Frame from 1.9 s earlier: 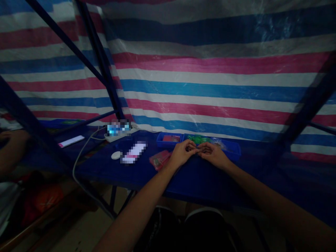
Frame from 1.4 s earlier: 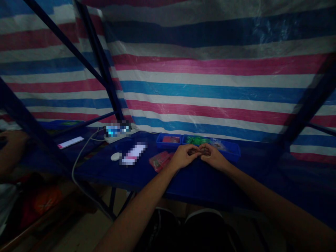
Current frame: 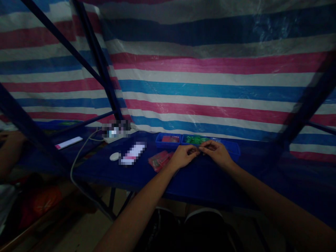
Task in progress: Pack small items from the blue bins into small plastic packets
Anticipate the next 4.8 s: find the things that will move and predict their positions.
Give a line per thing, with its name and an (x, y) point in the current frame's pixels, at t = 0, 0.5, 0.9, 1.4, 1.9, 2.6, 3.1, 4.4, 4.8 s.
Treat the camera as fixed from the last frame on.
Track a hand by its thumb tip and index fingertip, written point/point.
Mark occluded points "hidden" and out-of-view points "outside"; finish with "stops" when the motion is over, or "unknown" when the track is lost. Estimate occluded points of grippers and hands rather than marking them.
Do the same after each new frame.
left hand: (200, 153)/(200, 153) (201, 153)/(200, 152) (199, 155)/(199, 155) (198, 153)/(198, 152) (197, 148)/(198, 147) (199, 151)/(197, 148) (198, 149)/(196, 142) (196, 147)/(199, 144) (195, 146)/(198, 143)

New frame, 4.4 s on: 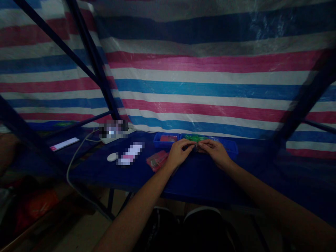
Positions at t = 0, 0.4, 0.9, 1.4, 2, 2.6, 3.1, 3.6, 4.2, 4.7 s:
small clear plastic packet: (197, 146) (196, 146) (196, 147) (197, 148) (230, 135) hidden hidden hidden hidden hidden
pink packet of small parts: hidden hidden hidden hidden hidden hidden (181, 167) (191, 160) (192, 159) (197, 150)
left hand: (194, 146)/(197, 143) (193, 146)/(196, 142) (194, 147)/(195, 142) (196, 149)/(195, 143) (196, 151)/(197, 151) (190, 143)/(192, 147) (189, 142)/(190, 146) (191, 150)/(192, 151) (195, 149)/(195, 153) (193, 149)/(194, 144)
right hand: (201, 145)/(200, 144) (201, 145)/(200, 145) (198, 148)/(197, 146) (199, 148)/(198, 147) (223, 132)/(222, 131) (188, 172)/(180, 162) (188, 167)/(182, 165) (192, 164)/(189, 156) (197, 156)/(194, 156) (200, 145)/(196, 148)

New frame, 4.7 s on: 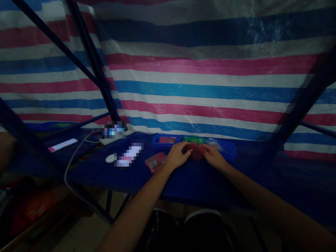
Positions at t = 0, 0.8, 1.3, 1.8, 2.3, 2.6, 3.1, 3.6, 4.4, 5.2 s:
pink packet of small parts: (196, 151) (193, 151) (194, 150) (194, 150) (194, 149) (194, 148) (200, 151) (202, 156) (197, 144) (167, 139)
left hand: (192, 151)/(193, 145) (192, 147)/(192, 146) (191, 146)/(191, 144) (190, 146)/(188, 142) (191, 149)/(188, 144) (195, 155)/(192, 149) (198, 158)/(197, 148) (196, 163)/(202, 152) (191, 147)/(189, 142) (164, 137)/(163, 131)
right hand: (199, 147)/(195, 150) (199, 148)/(199, 145) (200, 146)/(200, 141) (201, 145)/(202, 140) (200, 145)/(202, 141) (202, 143)/(203, 139) (206, 140)/(203, 134) (206, 150)/(204, 149) (204, 142)/(206, 141) (202, 144)/(202, 145)

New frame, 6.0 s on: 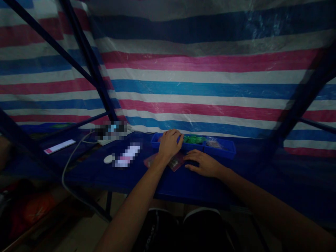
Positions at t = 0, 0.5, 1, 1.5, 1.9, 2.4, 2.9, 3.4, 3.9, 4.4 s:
pink packet of small parts: (176, 162) (180, 162) (181, 162) (192, 151) (194, 149) (193, 148) (192, 150) (191, 147) (198, 152) (194, 143)
left hand: (184, 137)/(184, 136) (185, 143)/(186, 144) (184, 142)/(185, 144) (191, 152)/(191, 149) (189, 146)/(190, 145) (189, 147)/(189, 146) (193, 156)/(192, 150) (192, 152)/(192, 147) (193, 150)/(196, 144) (188, 144)/(186, 136)
right hand: (187, 168)/(181, 160) (187, 169)/(183, 160) (190, 164)/(186, 164) (199, 150)/(195, 145) (199, 145)/(199, 138) (198, 145)/(200, 141) (197, 147)/(198, 142) (200, 146)/(197, 142) (203, 146)/(201, 147) (204, 142)/(201, 142)

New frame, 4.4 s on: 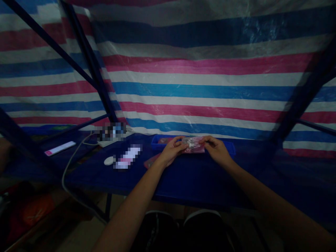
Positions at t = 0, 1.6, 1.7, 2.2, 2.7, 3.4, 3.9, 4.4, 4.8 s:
pink packet of small parts: (194, 145) (166, 140) stops
pink packet of small parts: (151, 162) hidden hidden (181, 161) (187, 166) (195, 148) (197, 152) stops
left hand: (188, 146)/(186, 138) (173, 150)/(171, 146) (172, 153)/(170, 150) (178, 168)/(180, 160) (184, 165)/(189, 164) (191, 147)/(191, 142) (198, 158)/(197, 152) (194, 152)/(195, 150) (192, 154)/(193, 152)
right hand: (204, 144)/(201, 143) (198, 150)/(195, 148) (198, 150)/(194, 148) (195, 153)/(192, 151) (191, 167)/(188, 159) (200, 144)/(200, 139) stops

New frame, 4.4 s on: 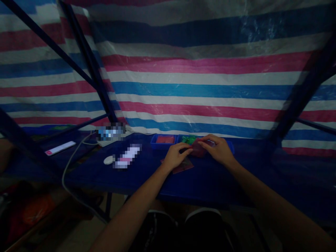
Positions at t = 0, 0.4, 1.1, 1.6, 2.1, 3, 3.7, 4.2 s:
pink packet of small parts: (198, 148) (196, 148) (195, 147) (194, 144) (162, 130) (168, 140) stops
left hand: (193, 151)/(194, 149) (191, 153)/(192, 152) (193, 153)/(191, 150) (186, 144)/(184, 139) (158, 129)/(156, 125) (166, 143)/(172, 138) (170, 143)/(171, 141) (172, 144)/(172, 140)
right hand: (201, 143)/(199, 141) (200, 144)/(199, 139) (200, 143)/(199, 137) (200, 142)/(200, 138) (200, 142)/(200, 138) (197, 146)/(196, 144) (190, 171)/(184, 158) (188, 167)/(184, 164)

